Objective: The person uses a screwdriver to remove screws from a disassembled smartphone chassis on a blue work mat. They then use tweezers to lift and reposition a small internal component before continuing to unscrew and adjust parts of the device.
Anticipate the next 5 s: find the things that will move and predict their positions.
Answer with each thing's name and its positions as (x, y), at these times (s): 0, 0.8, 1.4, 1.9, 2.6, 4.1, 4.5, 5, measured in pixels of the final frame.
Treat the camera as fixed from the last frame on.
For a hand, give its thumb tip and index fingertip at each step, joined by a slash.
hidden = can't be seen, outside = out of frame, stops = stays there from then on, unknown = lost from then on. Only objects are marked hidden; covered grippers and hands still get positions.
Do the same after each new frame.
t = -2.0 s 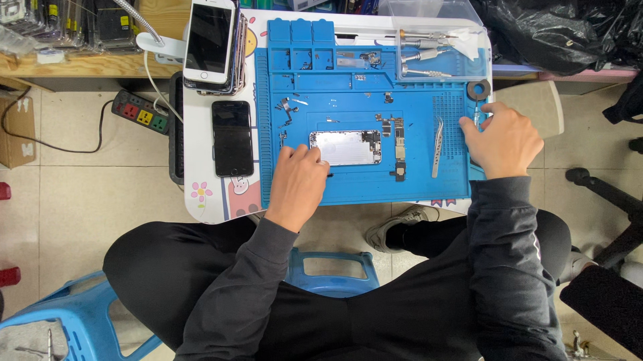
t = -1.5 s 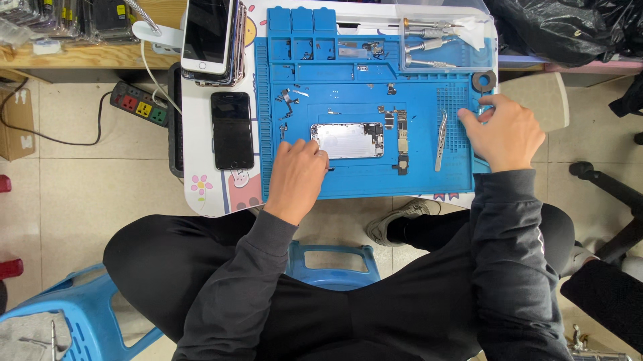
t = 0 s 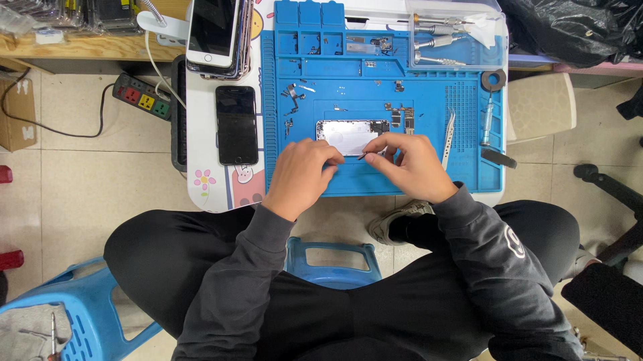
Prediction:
small black phone component: (362, 156) (388, 143) stops
left hand: (333, 167)/(341, 162) (338, 169)/(341, 158) (378, 161)/(374, 138) (379, 160)/(375, 140) (376, 162)/(375, 142) (378, 168)/(378, 154) stops
right hand: (370, 154)/(364, 151) (399, 136)/(394, 138) (394, 138)/(390, 141) (393, 138)/(388, 141) (390, 138)/(386, 142) (387, 137)/(385, 136) (396, 134)/(395, 132) (389, 141)/(388, 137)

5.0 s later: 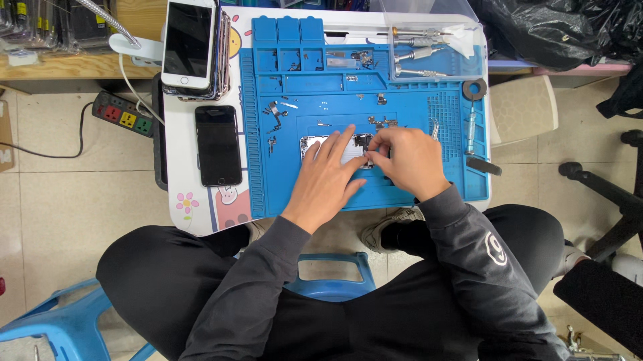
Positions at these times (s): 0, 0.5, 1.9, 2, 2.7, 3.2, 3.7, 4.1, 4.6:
blue and silver precision screwdriver: (471, 129) (471, 129) (484, 127) (474, 125) (419, 160) (414, 150) (413, 146) (417, 143) (416, 140)
left hand: (364, 180)/(362, 163) (361, 173)/(361, 162) (369, 172)/(367, 145) (368, 168)/(367, 145) (371, 158)/(371, 165) (355, 149)/(360, 181) (364, 158)/(368, 160) (362, 157)/(367, 153) (356, 156)/(363, 152)
right hand: (374, 154)/(372, 150) (379, 145)/(377, 141) (475, 115)/(471, 108) (459, 118)/(452, 108) (397, 155)/(398, 152) (399, 140)/(399, 142) (402, 136)/(400, 143) (406, 130)/(404, 135) (406, 129)/(404, 135)

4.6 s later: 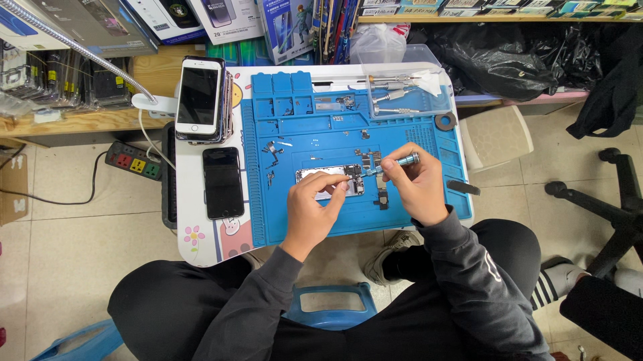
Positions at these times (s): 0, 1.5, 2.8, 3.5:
blue and silver precision screwdriver: (391, 165) (419, 153) (405, 162) (392, 187)
left hand: (343, 183)/(349, 180) (288, 206)/(286, 212) (336, 188)/(340, 191) (341, 188)/(350, 191)
right hand: (383, 158)/(383, 163) (419, 144)/(408, 148) (409, 154)/(388, 160) (373, 182)/(377, 184)

